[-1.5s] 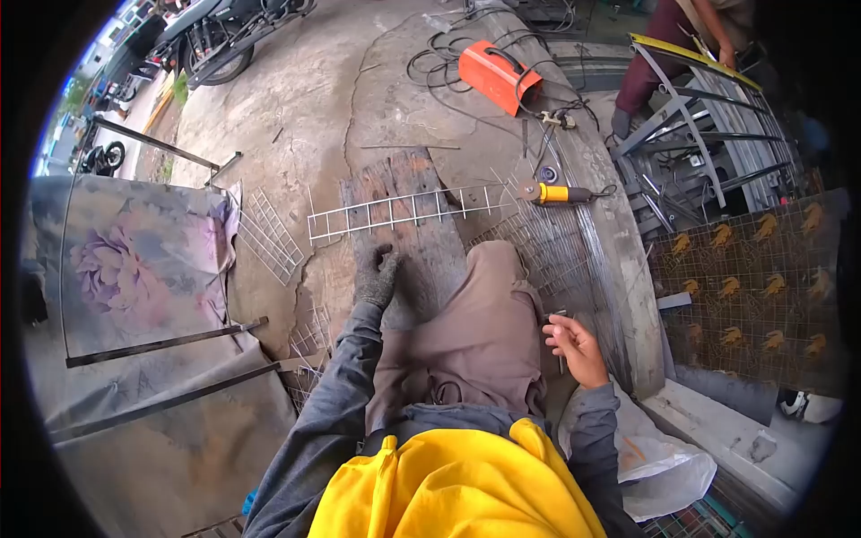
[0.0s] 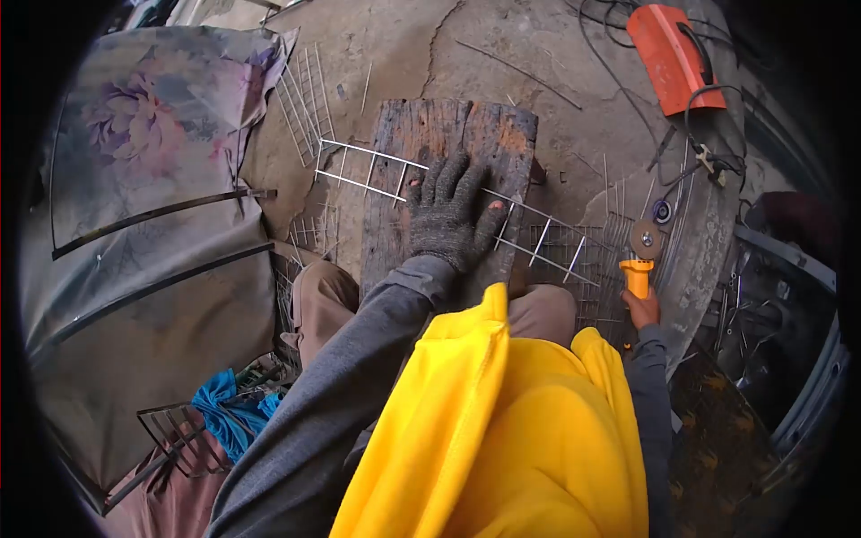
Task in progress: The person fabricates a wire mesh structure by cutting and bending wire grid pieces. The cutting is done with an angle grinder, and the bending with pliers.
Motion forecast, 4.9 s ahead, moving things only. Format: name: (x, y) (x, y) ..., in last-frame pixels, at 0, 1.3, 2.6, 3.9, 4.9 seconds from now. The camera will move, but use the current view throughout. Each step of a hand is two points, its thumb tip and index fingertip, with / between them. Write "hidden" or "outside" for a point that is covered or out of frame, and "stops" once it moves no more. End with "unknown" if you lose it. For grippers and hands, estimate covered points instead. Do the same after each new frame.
yellow angle grinder: (639, 270) outside outside outside outside
left hand: (498, 210)/(480, 169) (428, 333)/(428, 314) (523, 459)/(550, 458) outside/(526, 519) (467, 460)/(476, 424)
right hand: (625, 292)/(633, 288) (584, 525)/(608, 516) outside outside (569, 528)/(593, 507)

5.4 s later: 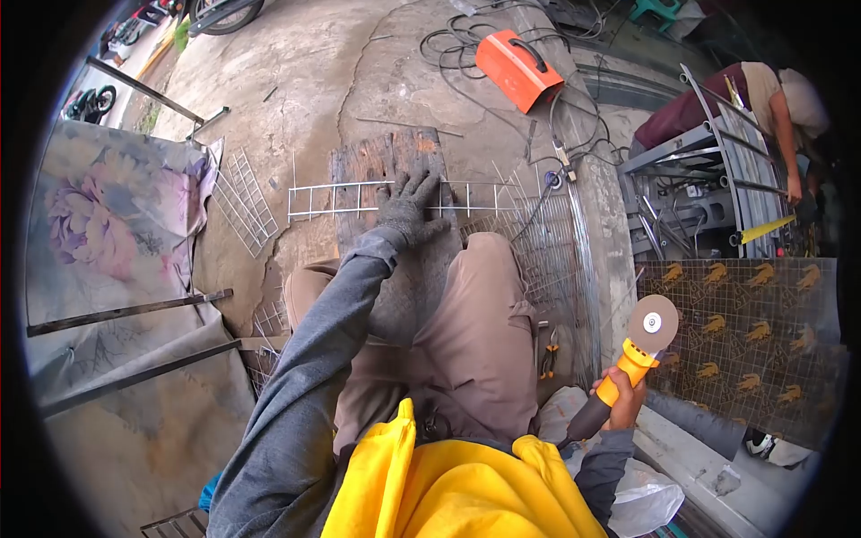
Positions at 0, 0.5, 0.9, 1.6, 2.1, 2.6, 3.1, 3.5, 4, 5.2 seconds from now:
yellow angle grinder: (634, 363) (619, 334) (619, 329) (607, 249) (569, 211) (565, 207) (556, 211) (549, 210) hidden (544, 208)
ladder-shaped wire mesh strip: (397, 196) (398, 176) (410, 166) (414, 169) stops
left hand: (441, 226)/(432, 178) (451, 172)/(443, 166) (455, 171)/(451, 137) (444, 167)/(436, 138) (437, 158)/(426, 127) (434, 152)/(404, 122) stops
right hand: (615, 369)/(621, 362) (603, 341)/(608, 336) (603, 337)/(610, 330) (594, 261)/(602, 247) (564, 228)/(569, 205) (558, 223)/(563, 200) (553, 226)/(556, 205) (546, 225)/(549, 203) unknown

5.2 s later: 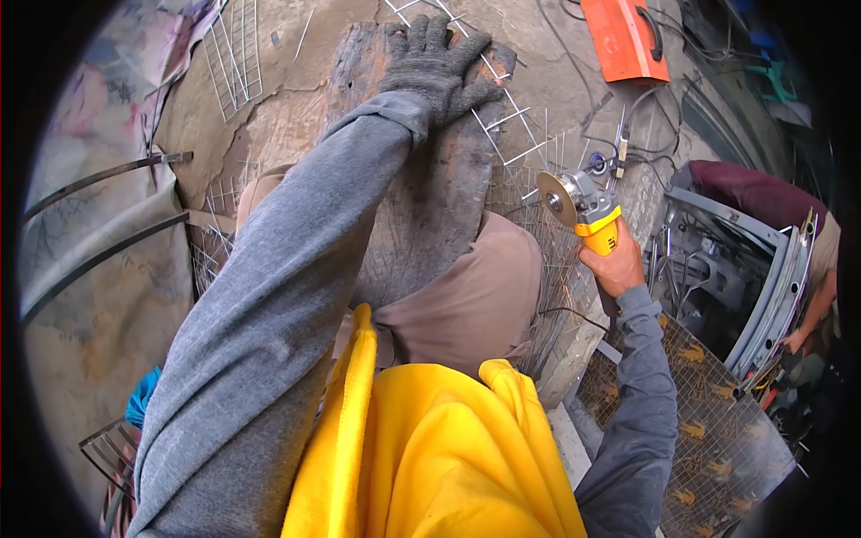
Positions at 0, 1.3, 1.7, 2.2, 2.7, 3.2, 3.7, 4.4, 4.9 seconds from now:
yellow angle grinder: (597, 229) (598, 229) (597, 221) (610, 221) (590, 196) stops
right hand: (585, 246)/(600, 220) (588, 249)/(600, 221) (586, 242)/(602, 216) (597, 241)/(614, 216) (579, 217)/(594, 191) stops

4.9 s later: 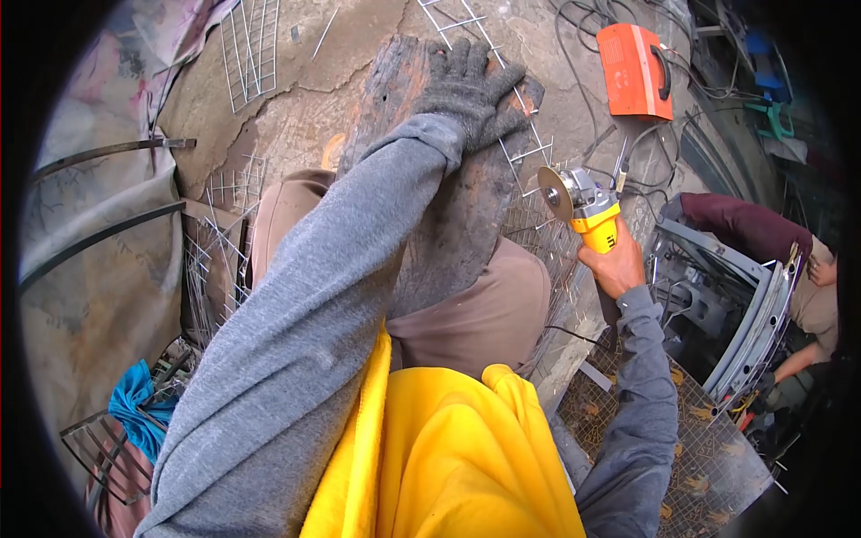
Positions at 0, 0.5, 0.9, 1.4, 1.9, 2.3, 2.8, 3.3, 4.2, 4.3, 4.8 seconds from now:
yellow angle grinder: (595, 226) (629, 248) (625, 247) (600, 231) (598, 227) (595, 224) (594, 224) (613, 217) (598, 219) stops
ladder-shaped wire mesh strip: (495, 105) (506, 113) (506, 120) (509, 122) (508, 122) (507, 122) (507, 123) (507, 124) (510, 132) stops
right hand: (586, 248)/(602, 223) (610, 264)/(629, 242) (609, 262)/(627, 240) (588, 250)/(604, 226) (587, 248)/(602, 223) (585, 246)/(601, 220) (584, 248)/(601, 223) (597, 236)/(615, 213) (585, 239)/(601, 213) stops

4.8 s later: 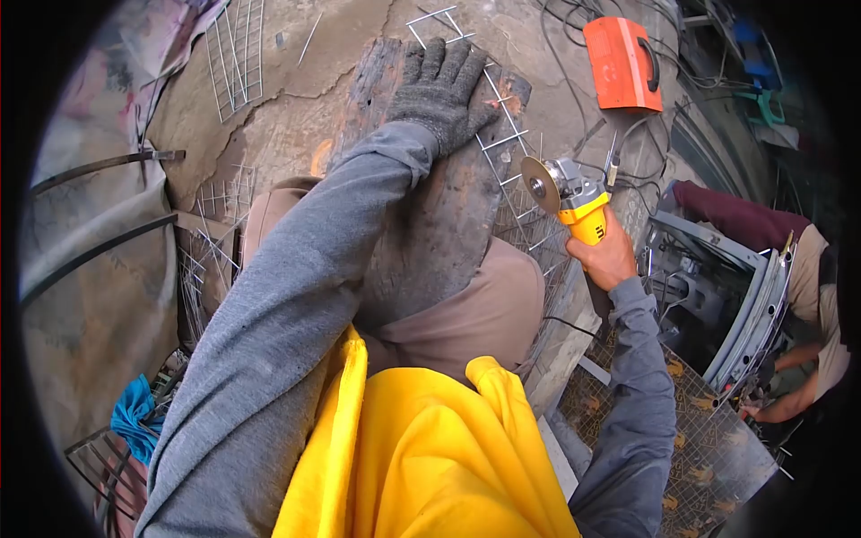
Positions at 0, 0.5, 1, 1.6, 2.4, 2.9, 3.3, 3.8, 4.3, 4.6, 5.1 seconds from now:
ladder-shaped wire mesh strip: (496, 134) (496, 134) (497, 134) (497, 133) (497, 132) (505, 152) (508, 158) hidden hidden hidden (506, 157)

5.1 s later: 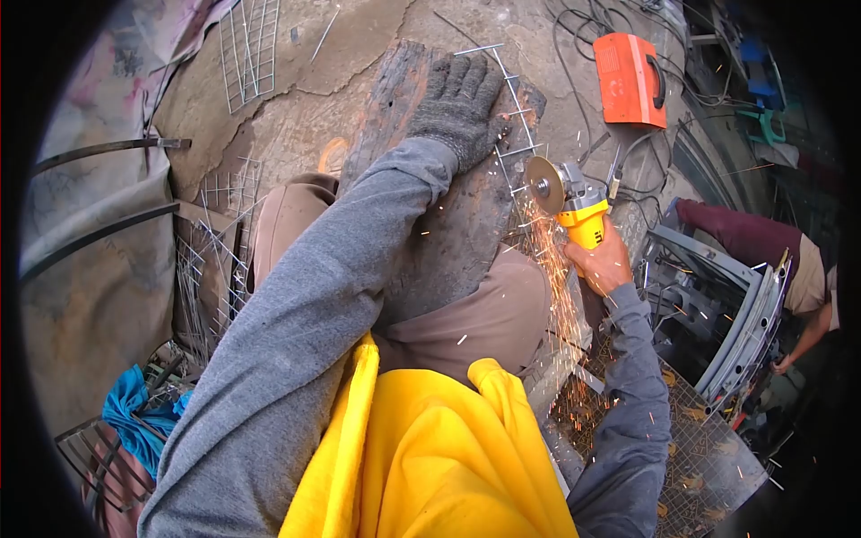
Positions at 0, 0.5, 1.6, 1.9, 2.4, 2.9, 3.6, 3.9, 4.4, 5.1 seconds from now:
yellow angle grinder: (583, 221) (607, 218) (588, 216) (584, 216) (583, 215) (583, 214) (581, 187) (577, 180) (576, 179) (577, 171)
ladder-shaped wire mesh strip: (519, 167) (528, 182) stops
left hand: (505, 118)/(495, 71) (505, 129)/(504, 85) (506, 141)/(492, 102) (504, 141)/(492, 103) (505, 141)/(492, 103) (507, 142)/(494, 101) (496, 146)/(486, 102) stops
right hand: (570, 246)/(587, 225) (592, 237)/(609, 215) unknown

